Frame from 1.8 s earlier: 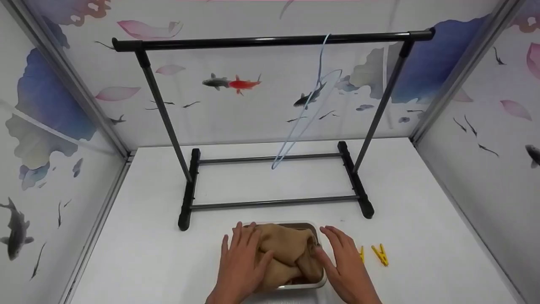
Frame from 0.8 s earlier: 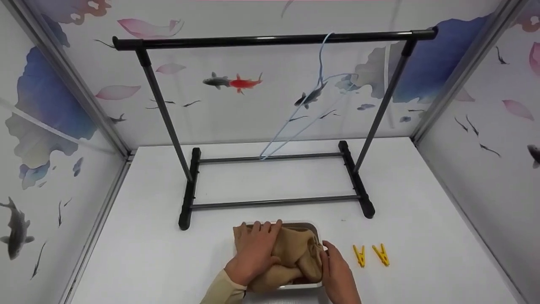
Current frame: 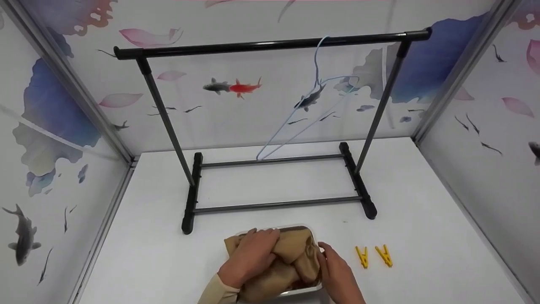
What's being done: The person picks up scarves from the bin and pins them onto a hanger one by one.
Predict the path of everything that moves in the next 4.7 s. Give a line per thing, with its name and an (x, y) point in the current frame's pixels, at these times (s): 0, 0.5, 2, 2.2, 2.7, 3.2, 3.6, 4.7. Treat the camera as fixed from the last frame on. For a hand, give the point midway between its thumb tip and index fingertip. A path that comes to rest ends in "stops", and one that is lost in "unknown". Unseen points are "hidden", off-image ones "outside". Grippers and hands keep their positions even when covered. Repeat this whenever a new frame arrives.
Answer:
tan fringed scarf: (277, 263) (272, 257) (270, 259) (270, 260) (264, 251) (275, 252) (285, 231) (279, 259)
light blue wire hanger: (311, 110) (311, 110) (325, 102) (322, 104) (307, 122) (299, 139) (275, 161) (288, 154)
left hand: (279, 247) (278, 227) (269, 241) (276, 248) (264, 212) (279, 207) (275, 181) (287, 269)
right hand: (320, 248) (313, 195) (348, 142) (351, 150) (346, 171) (344, 184) (334, 204) (337, 198)

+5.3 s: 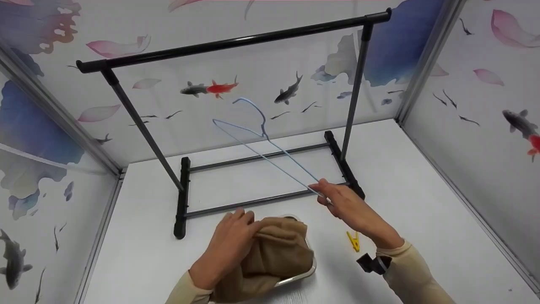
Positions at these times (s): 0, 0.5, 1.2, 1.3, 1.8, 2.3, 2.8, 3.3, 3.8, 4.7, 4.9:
tan fringed scarf: (266, 255) (250, 238) (262, 221) (261, 224) (260, 230) (262, 233) (268, 219) (267, 229) (263, 224) (261, 231) (264, 230)
light blue wire hanger: (265, 149) (254, 158) (231, 187) (234, 185) (249, 171) (250, 173) (247, 176) (260, 169) (253, 167) (252, 162) (252, 158)
left hand: (259, 228) (251, 179) (265, 150) (266, 158) (267, 189) (266, 191) (262, 161) (265, 191) (256, 175) (284, 201) (288, 198)
right hand: (318, 187) (315, 199) (305, 218) (306, 215) (315, 200) (333, 207) (331, 212) (347, 198) (341, 202) (341, 195) (339, 193)

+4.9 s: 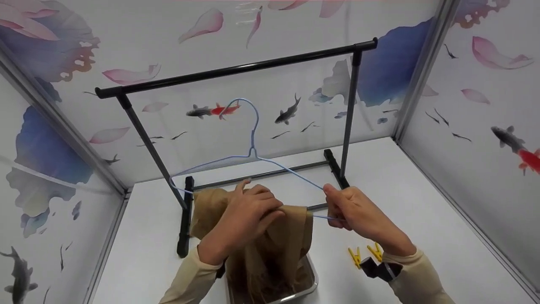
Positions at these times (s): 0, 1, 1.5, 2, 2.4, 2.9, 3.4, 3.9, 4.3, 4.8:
tan fringed scarf: (266, 243) (270, 233) (269, 233) (273, 228) (274, 229) (261, 233) (269, 243) (263, 237) (268, 243) (257, 240)
light blue wire hanger: (253, 173) (258, 165) (266, 166) (275, 155) (273, 153) (268, 167) (268, 170) (254, 165) (248, 171) (236, 172)
left hand: (288, 212) (244, 197) (215, 183) (208, 193) (223, 195) (212, 180) (241, 195) (265, 187) (280, 193) (311, 192)
right hand: (336, 206) (316, 211) (332, 213) (335, 197) (347, 183) (350, 192) (355, 189) (343, 189) (337, 189) (325, 190)

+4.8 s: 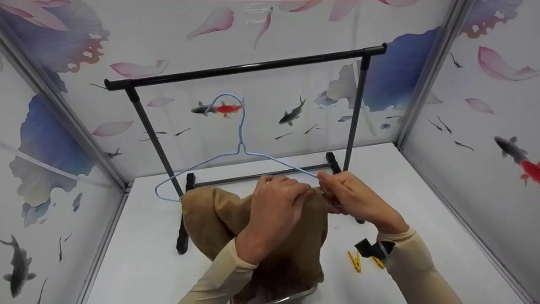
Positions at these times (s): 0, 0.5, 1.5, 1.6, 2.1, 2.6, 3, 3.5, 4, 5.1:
tan fringed scarf: (260, 238) (278, 236) (269, 240) (271, 239) (274, 236) (270, 235) stops
light blue wire hanger: (242, 170) (261, 159) (258, 163) (259, 162) (257, 159) (269, 156) (272, 159) (271, 160) (269, 155) (271, 160)
left hand: (316, 193) (254, 186) (265, 203) (268, 200) (268, 193) (231, 194) (222, 202) (213, 205) (199, 188) (203, 178)
right hand: (331, 191) (349, 183) (351, 180) (350, 181) (349, 179) (333, 198) (343, 197) (340, 192) (359, 171) (350, 169)

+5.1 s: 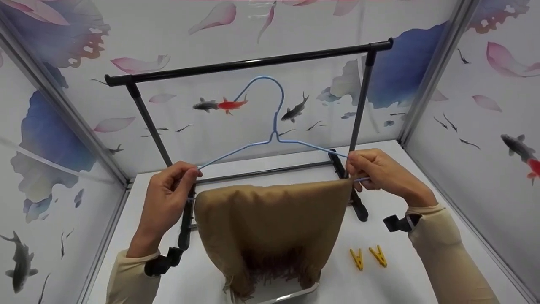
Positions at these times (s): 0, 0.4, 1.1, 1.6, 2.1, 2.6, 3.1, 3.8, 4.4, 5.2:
tan fringed scarf: (272, 233) (268, 229) (264, 225) (264, 230) (265, 232) (266, 229) (263, 234) (264, 238) (266, 237) (269, 236)
light blue wire hanger: (274, 158) (267, 152) (254, 152) (261, 160) (265, 161) (268, 158) (271, 156) (276, 153) (281, 155) (284, 157)
yellow clothespin: (357, 258) (357, 258) (357, 258) (357, 258) (354, 247) (306, 222) (209, 202) (193, 200) (201, 204) (206, 203)
left hand: (205, 175) (199, 175) (187, 180) (187, 187) (188, 189) (191, 187) (195, 185) (201, 182) (207, 182) (209, 184)
right hand: (354, 168) (366, 160) (363, 225) (353, 247) (355, 250) (331, 224) (245, 197) (217, 194) stops

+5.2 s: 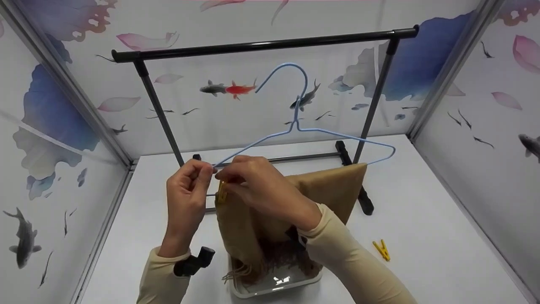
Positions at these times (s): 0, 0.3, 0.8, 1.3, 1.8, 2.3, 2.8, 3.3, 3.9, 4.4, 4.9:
tan fringed scarf: (278, 226) (278, 224) (274, 219) (271, 216) (269, 217) (268, 219) (268, 221) (269, 221) (268, 223) (269, 225) (272, 227)
light blue wire hanger: (297, 146) (289, 142) (279, 143) (270, 143) (263, 146) (262, 148) (267, 152) (270, 154) (273, 157) (275, 159) (283, 160)
yellow clothespin: (223, 191) (217, 186) (209, 186) (200, 186) (194, 190) (193, 193) (196, 193) (197, 192) (197, 193) (198, 195) (203, 193)
yellow clothespin: (381, 250) (381, 250) (381, 250) (381, 250) (381, 250) (381, 250) (381, 242) (384, 214) (375, 184) (354, 177) (347, 179)
left hand: (219, 170) (214, 166) (204, 167) (195, 167) (187, 171) (187, 173) (189, 174) (193, 174) (194, 175) (194, 176) (198, 173)
right hand: (225, 183) (231, 177) (276, 181) (330, 183) (369, 204) (376, 234) (379, 244) (383, 212) (383, 190) (376, 186) (370, 186)

